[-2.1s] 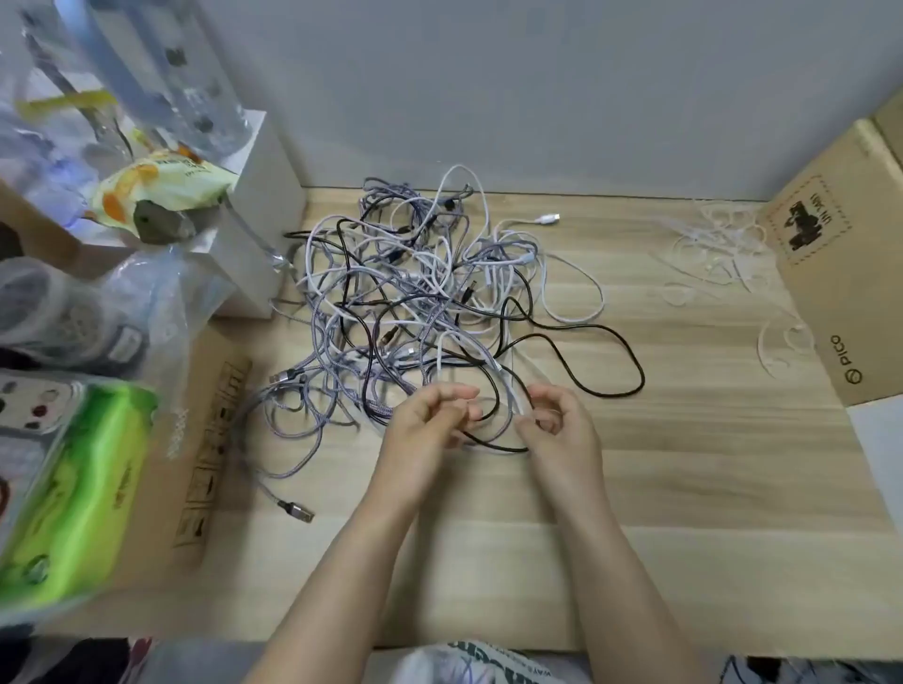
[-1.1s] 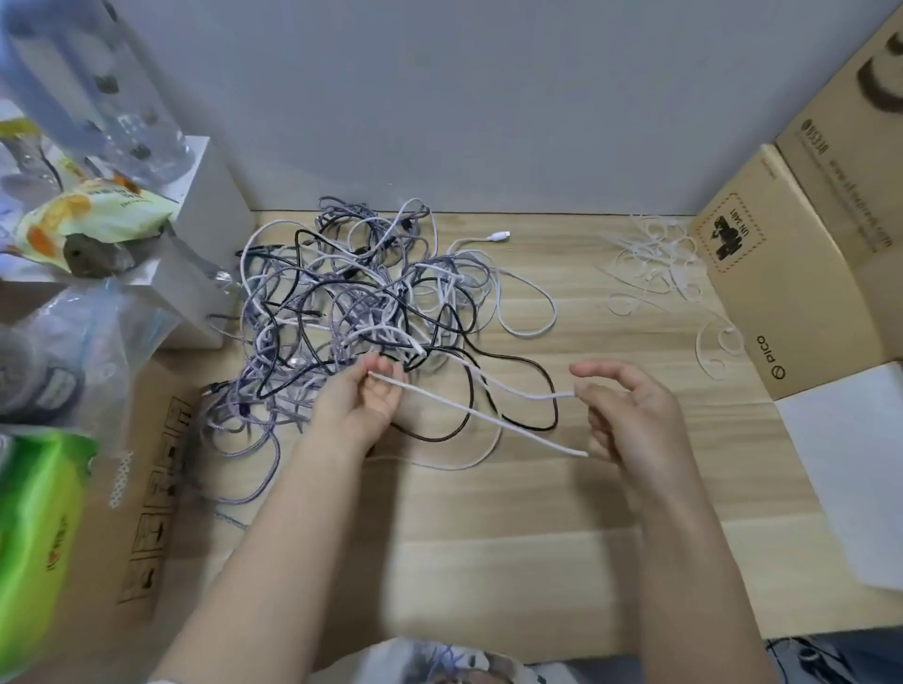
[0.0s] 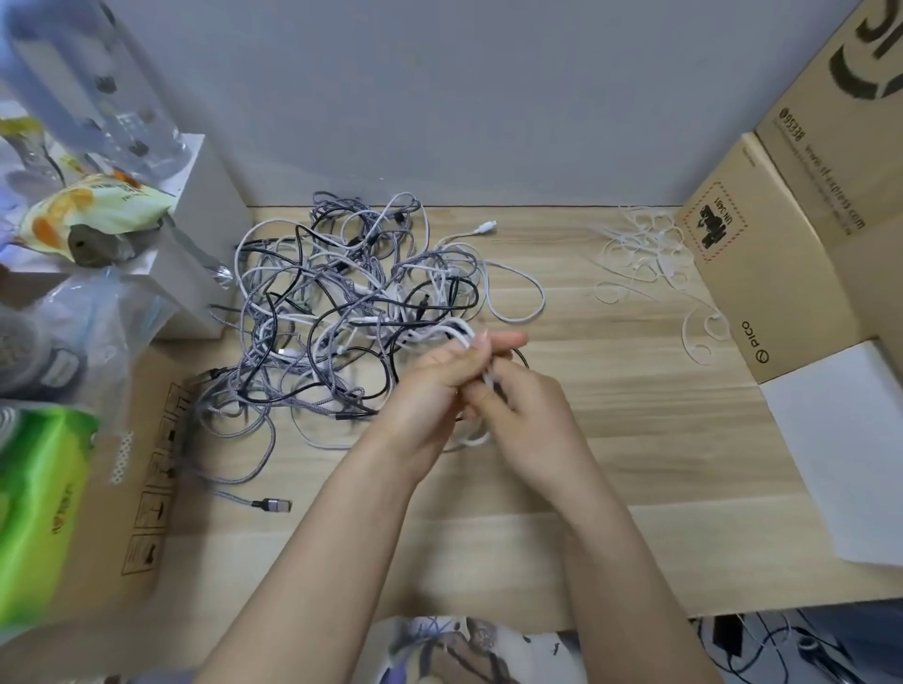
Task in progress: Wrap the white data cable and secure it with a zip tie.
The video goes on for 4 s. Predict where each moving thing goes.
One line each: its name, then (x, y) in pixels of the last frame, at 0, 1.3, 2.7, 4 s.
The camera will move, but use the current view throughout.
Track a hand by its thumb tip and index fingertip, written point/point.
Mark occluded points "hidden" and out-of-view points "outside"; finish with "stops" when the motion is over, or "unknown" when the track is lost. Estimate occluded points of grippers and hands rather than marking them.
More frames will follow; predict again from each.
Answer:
white data cable: (473, 360) (447, 386) (458, 363) (533, 360)
tangled pile of cables: (346, 313) (330, 325) (339, 318) (346, 320)
left hand: (489, 334)/(527, 343) (457, 342)/(458, 324) (437, 271)/(454, 296) (412, 350)/(427, 346)
right hand: (455, 378)/(458, 391) (504, 361)/(489, 321) (460, 373)/(477, 381) (591, 321)/(579, 342)

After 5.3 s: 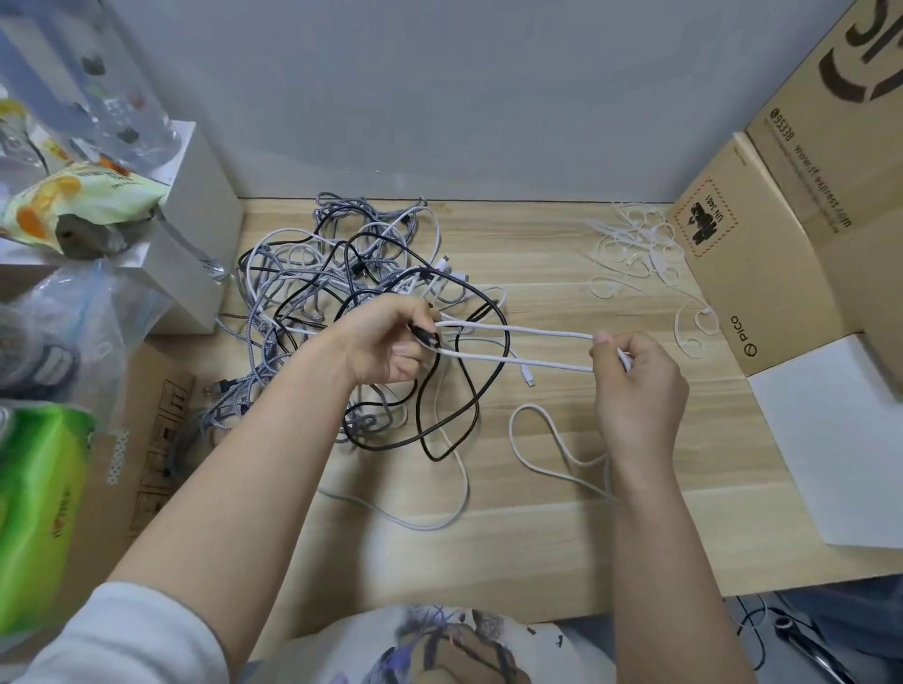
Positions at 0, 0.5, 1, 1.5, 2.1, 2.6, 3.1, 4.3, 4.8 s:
white data cable: (543, 360) (538, 368) (450, 434) (459, 434) (503, 432) (504, 424) (517, 394) (468, 397) (537, 403)
tangled pile of cables: (346, 313) (345, 316) (339, 330) (340, 323) (337, 319) (340, 317) (339, 316) (355, 322) (355, 322)
left hand: (432, 339)/(422, 317) (423, 352)/(437, 354) (448, 365)/(462, 374) (447, 364)/(460, 360) (437, 386)/(464, 357) (423, 312)/(437, 328) (422, 330)/(405, 318) (446, 326)/(432, 329) (467, 386)/(486, 403)
right hand: (607, 329)/(595, 346) (601, 349)/(593, 367) (436, 400)/(450, 386) (440, 368)/(447, 365) (474, 365)/(467, 366) (477, 356)/(470, 387) (532, 336)/(519, 353) (404, 411)/(418, 376) (531, 310)/(526, 352)

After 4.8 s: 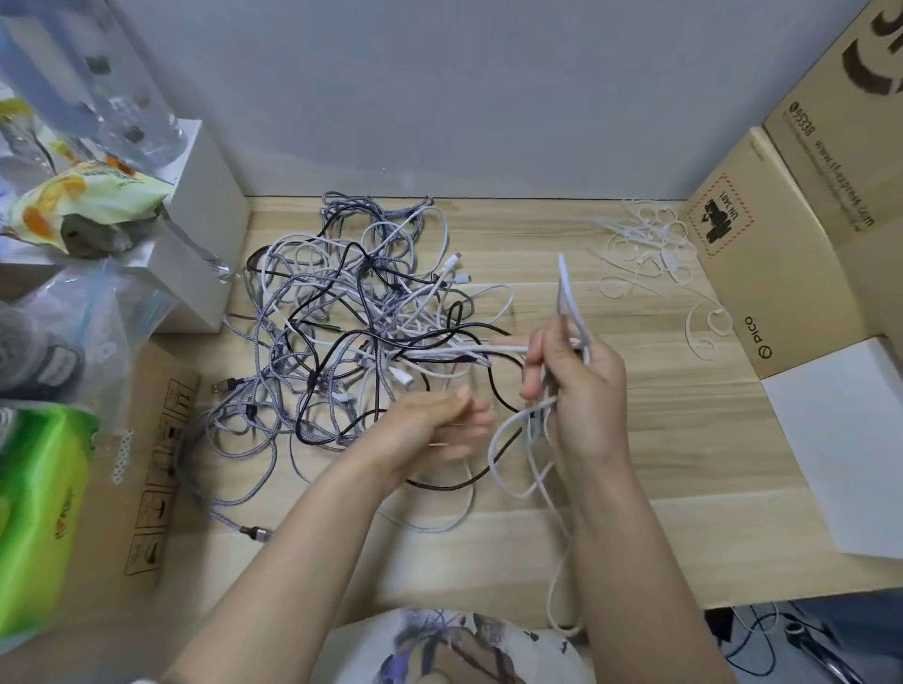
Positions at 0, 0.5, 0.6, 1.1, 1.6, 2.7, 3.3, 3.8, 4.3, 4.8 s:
white data cable: (543, 409) (588, 400) (589, 398) (511, 393) (573, 399) (572, 446) (536, 439) (526, 442) (543, 466) (540, 479)
tangled pile of cables: (350, 327) (350, 327) (350, 327) (350, 327) (350, 327) (368, 321) (367, 276) (365, 297) stops
left hand: (472, 388)/(492, 406) (368, 288)/(365, 270) (336, 269)/(351, 255) (498, 320)/(541, 307) (415, 291)/(440, 296) (444, 451)/(458, 430) (478, 314)/(467, 296) (498, 408)/(508, 388) (485, 367)/(497, 343) (476, 332)/(504, 331)
right hand: (537, 313)/(532, 356) (579, 308)/(618, 355) (588, 308)/(610, 352) (482, 337)/(477, 344) (571, 320)/(594, 362) (573, 409)/(585, 400) (527, 401)/(536, 400) (508, 384)/(510, 384) (552, 384)/(586, 316) (493, 398)/(493, 412)

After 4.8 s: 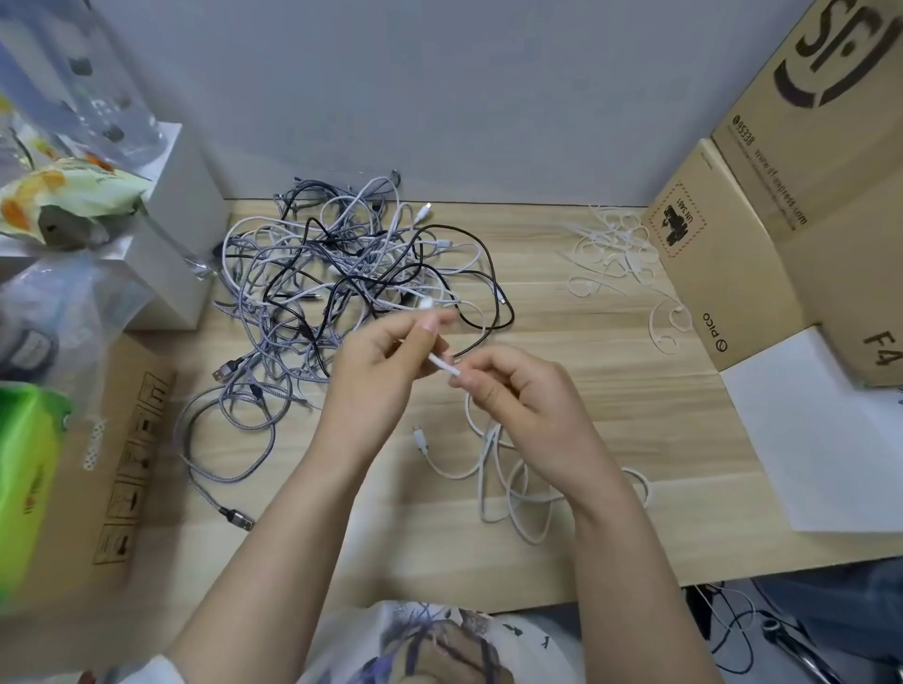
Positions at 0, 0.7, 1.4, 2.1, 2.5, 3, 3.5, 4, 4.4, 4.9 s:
white data cable: (497, 444) (511, 431) (465, 394) (492, 409) (445, 368) (473, 388) (471, 387) (455, 394) (502, 394) (472, 392)
left hand: (438, 310)/(463, 309) (494, 317)/(500, 353) (448, 317)/(473, 281) (496, 304)/(566, 306) (470, 300)/(475, 309) (475, 328)/(482, 392) (479, 285)/(543, 280) (482, 324)/(480, 341) (496, 358)/(498, 420) (471, 335)/(483, 363)
right hand: (453, 370)/(452, 382) (508, 296)/(494, 328) (429, 389)/(434, 415) (481, 314)/(470, 353) (446, 388)/(447, 423) (446, 344)/(457, 366) (473, 336)/(467, 379) (450, 421)/(478, 449) (486, 384)/(511, 348) (447, 385)/(463, 353)

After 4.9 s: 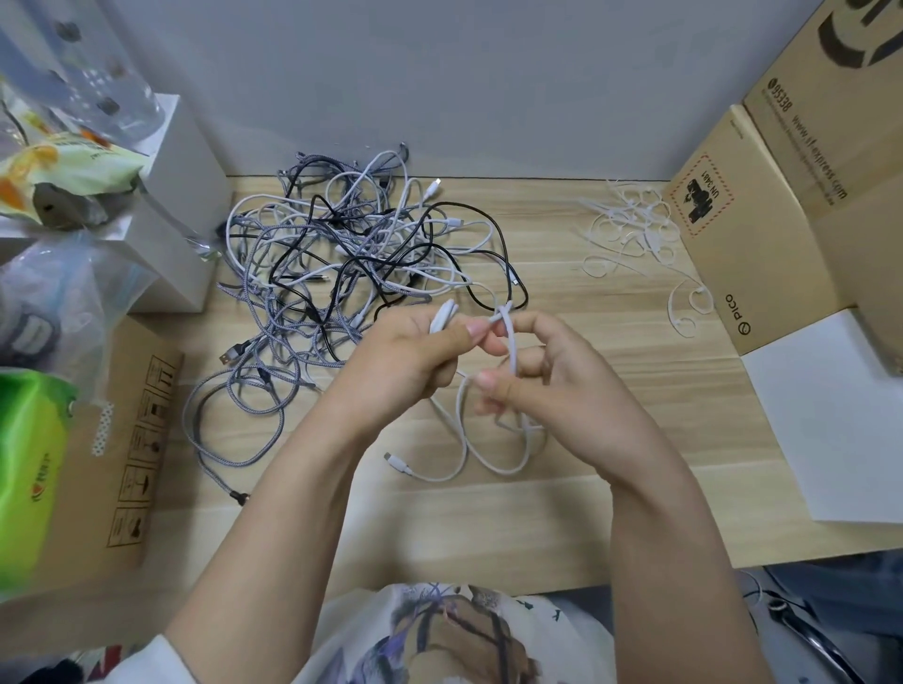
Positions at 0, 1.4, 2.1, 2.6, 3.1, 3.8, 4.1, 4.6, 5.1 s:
white data cable: (487, 381) (519, 374) (453, 353) (497, 377) (489, 309) (457, 337) (473, 397) (485, 340) (484, 368)
left hand: (486, 320)/(499, 350) (493, 398)/(426, 432) (355, 248)/(385, 238) (533, 315)/(526, 412) (464, 216)/(496, 214) (483, 303)/(501, 274) (512, 320)/(548, 445) (447, 224)/(518, 218) (502, 318)/(497, 337)
right hand: (460, 373)/(477, 339) (634, 252)/(667, 315) (452, 391)/(512, 450) (482, 347)/(533, 379) (506, 306)/(510, 364) (456, 389)/(460, 398) (473, 379)/(522, 389) (479, 384)/(508, 422) (516, 415)/(485, 389)

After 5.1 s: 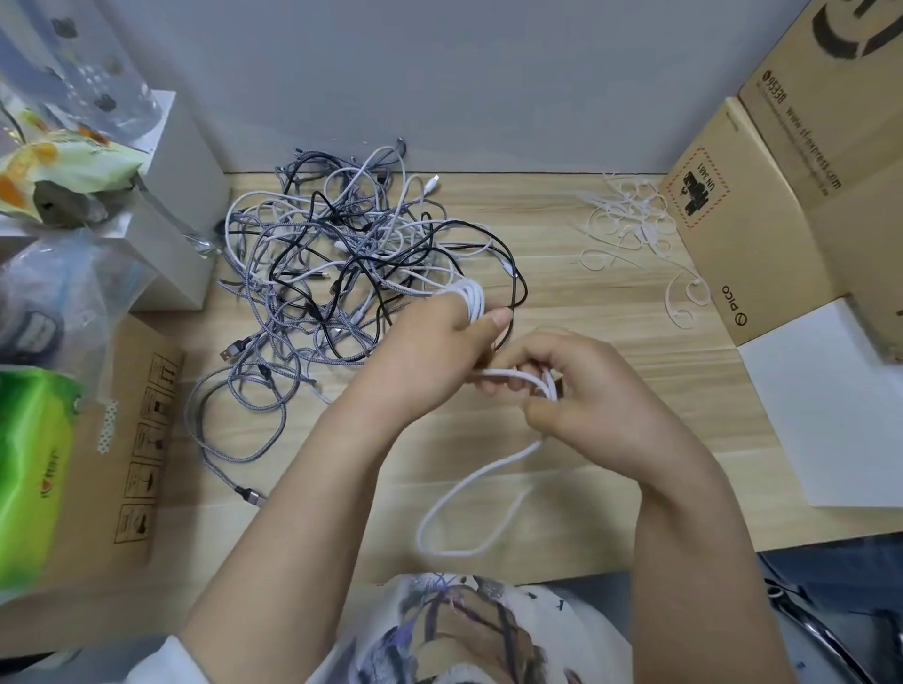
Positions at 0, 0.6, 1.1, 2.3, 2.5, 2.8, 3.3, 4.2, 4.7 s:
white data cable: (487, 360) (474, 352) (461, 328) (463, 313) (469, 313) (470, 314) (502, 324) (500, 365) (460, 272)
left hand: (504, 310)/(499, 329) (522, 355)/(522, 345) (475, 307)/(487, 323) (459, 228)/(488, 241) (493, 262)/(520, 260) (496, 307)/(500, 329) (503, 277)/(513, 348) (517, 293)/(519, 395) (468, 216)/(509, 240)
right hand: (519, 405)/(489, 379) (527, 367)/(531, 346) (515, 312)/(523, 373) (487, 347)/(491, 384) (480, 369)/(491, 397) (492, 362)/(502, 388) (535, 296)/(523, 330) (505, 339)/(530, 367) (498, 346)/(498, 384)

